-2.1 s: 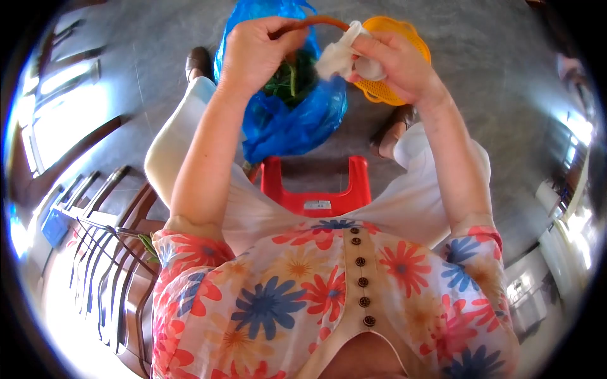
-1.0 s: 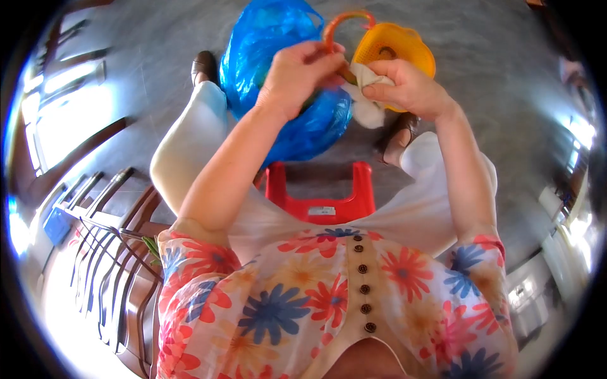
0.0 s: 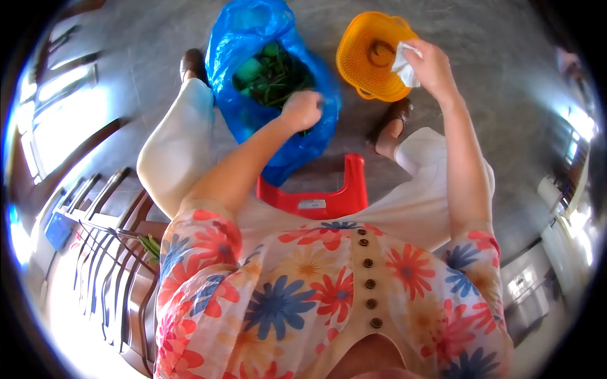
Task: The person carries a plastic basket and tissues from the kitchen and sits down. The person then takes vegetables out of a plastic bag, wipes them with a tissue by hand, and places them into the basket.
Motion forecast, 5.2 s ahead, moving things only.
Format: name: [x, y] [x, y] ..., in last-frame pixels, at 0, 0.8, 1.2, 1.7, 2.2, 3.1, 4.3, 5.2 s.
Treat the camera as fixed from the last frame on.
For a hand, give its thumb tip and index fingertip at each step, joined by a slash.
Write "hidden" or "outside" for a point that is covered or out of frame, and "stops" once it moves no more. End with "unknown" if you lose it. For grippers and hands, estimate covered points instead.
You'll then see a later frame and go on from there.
white tissue: [406, 63] [368, 61] [344, 49] [316, 54] [299, 103] [326, 101] [340, 72] [339, 58]
green chili pepper with orange tip: hidden hidden [317, 45] [338, 67] [314, 88] [281, 47] [301, 69] [336, 124]
left hand: [318, 108]/[321, 105] [274, 104]/[273, 103] [319, 73]/[319, 62] [295, 50]/[296, 41] [286, 39]/[293, 38] [233, 16]/[241, 18] [283, 38]/[279, 48] [342, 107]/[339, 93]
right hand: [405, 50]/[403, 43] [372, 61]/[368, 50] [361, 40]/[349, 36] [330, 45]/[316, 44] [303, 85]/[295, 90] [320, 87]/[317, 101] [344, 70]/[343, 58] [339, 54]/[344, 57]

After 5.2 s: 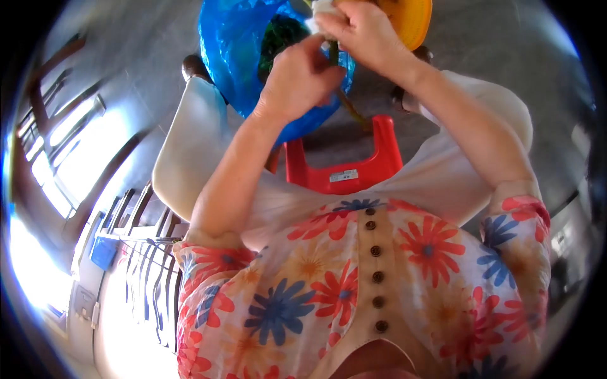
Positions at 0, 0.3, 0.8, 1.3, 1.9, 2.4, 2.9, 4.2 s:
white tissue: [322, 16] [353, 11] [397, 8] outside [317, 9] [354, 11] [307, 33] [357, 27]
green chili pepper with orange tip: [340, 90] [317, 67] hidden hidden hidden hidden hidden hidden
long green-orange chili pepper: hidden hidden hidden hidden [311, 28] [385, 23] [337, 50] [273, 22]
left hand: [340, 69]/[334, 54] [327, 46]/[318, 27] [277, 68]/[271, 66] [276, 79]/[268, 77] [282, 43]/[283, 30] [237, 12]/[245, 27] [279, 20]/[296, 24] [267, 44]/[264, 38]
right hand: [319, 11]/[329, 14] outside outside outside outside outside [294, 19]/[302, 30] [344, 10]/[360, 21]

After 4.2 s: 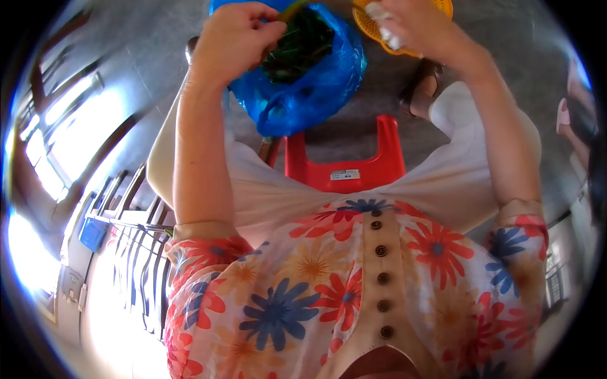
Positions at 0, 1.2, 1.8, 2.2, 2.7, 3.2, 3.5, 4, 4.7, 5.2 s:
white tissue: [384, 25] [331, 51] hidden hidden hidden hidden hidden [396, 15] [328, 47] [340, 48]
blue plastic bag of peppers: [297, 59] [297, 59] [297, 59] [297, 59] [297, 59] [293, 73] stops
long green-orange chili pepper: [294, 8] [348, 46] [348, 71] hidden hidden hidden hidden hidden hidden hidden
dark green chili pepper: hidden hidden hidden hidden hidden hidden hidden [290, 36] [353, 59] [357, 63]
left hand: [285, 29]/[281, 24] [320, 2]/[323, 10] [350, 23]/[354, 43] unknown
right hand: [374, 5]/[387, 19] [322, 25]/[332, 36] outside/[319, 16] unknown

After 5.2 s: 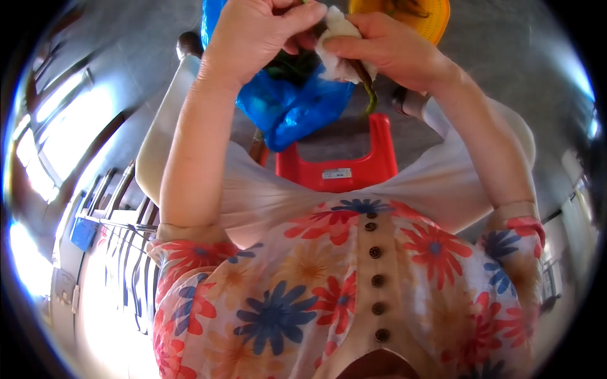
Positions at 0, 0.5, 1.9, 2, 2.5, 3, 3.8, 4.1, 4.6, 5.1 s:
white tissue: [339, 47] [351, 51] [369, 21] [369, 23] [363, 29] [356, 28] [409, 2] outside [394, 6] [361, 1]
dark green chili pepper: [356, 63] [365, 66] [340, 54] [338, 55] [345, 43] [353, 45] [383, 14] [383, 14] hidden hidden
left hand: [317, 5]/[313, 22] [330, 6]/[328, 19] [354, 44]/[350, 42] [350, 43]/[347, 39] [353, 55]/[344, 41] [337, 24]/[337, 26] [300, 34]/[298, 33] [303, 61]/[302, 50] [285, 60]/[282, 60] [340, 16]/[331, 1]
right hand: [327, 46]/[323, 56] [331, 46]/[325, 58] [349, 6]/[341, 18] outside/[343, 15] [338, 12]/[337, 28] [328, 17]/[327, 41] [393, 10]/[405, 15] outside outside [356, 11]/[343, 6]

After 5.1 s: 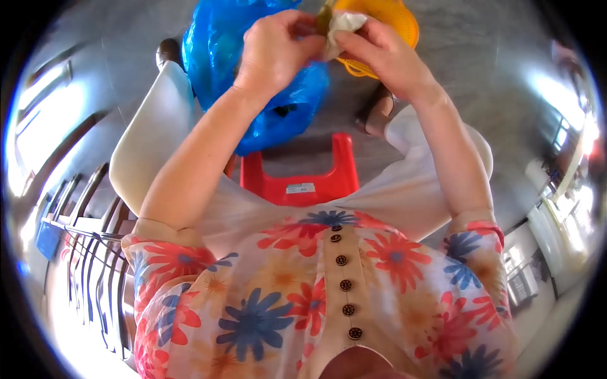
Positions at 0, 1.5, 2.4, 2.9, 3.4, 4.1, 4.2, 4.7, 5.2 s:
white tissue: [343, 28] [329, 50] [355, 21] [361, 23] [376, 29] [410, 27] [407, 31] [321, 97] [366, 85]
blue plastic bag of peppers: [251, 71] [251, 71] [251, 71] [251, 71] [251, 71] [251, 71] [251, 71] [255, 76] [271, 76]
yellow-green chili pepper: [324, 19] [334, 77] [336, 2] [336, 12] [353, 29] [399, 47] [397, 50] hidden hidden
left hand: [322, 39]/[315, 25] [296, 43]/[298, 31] [332, 39]/[336, 65] [343, 58]/[349, 81] [343, 55]/[356, 78] [291, 53]/[290, 54] [290, 72]/[288, 70] [294, 97]/[295, 92] [276, 91]/[274, 80]
right hand: [338, 37]/[327, 31] [321, 55]/[304, 67] [330, 24]/[324, 13] [335, 23]/[333, 8] [364, 6]/[346, 19] [396, 26]/[402, 23] [395, 30]/[401, 26] [324, 100]/[309, 90] [371, 94]/[367, 91]

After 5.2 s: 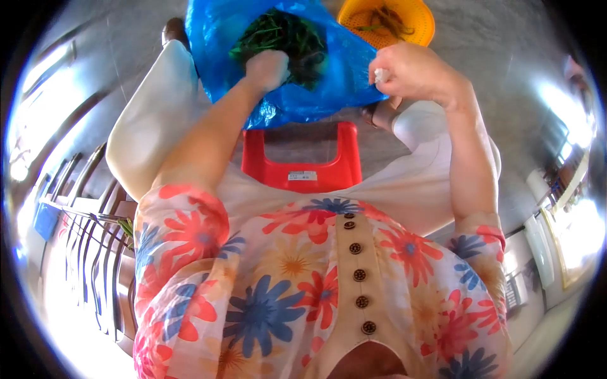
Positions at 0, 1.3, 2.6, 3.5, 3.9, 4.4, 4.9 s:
white tissue: [380, 76] [382, 59] [374, 35] [362, 42] [347, 56] [358, 69] [396, 36]
blue plastic bag of peppers: [283, 59] [285, 72] stops
dark red-green chili pepper: hidden [369, 65] [345, 35] [347, 36] [341, 48] [343, 46] [322, 30]
left hand: [285, 75]/[283, 64] [327, 17]/[336, 5] [334, 46]/[334, 38] [335, 44]/[330, 47] [333, 49]/[320, 48] [345, 29]/[345, 27] outside/[305, 9]
right hand: [384, 86]/[380, 83] [340, 8]/[343, 41] [356, 35]/[362, 57] [351, 46]/[353, 42] [349, 60]/[355, 58] [339, 71]/[350, 83] [372, 40]/[358, 31]

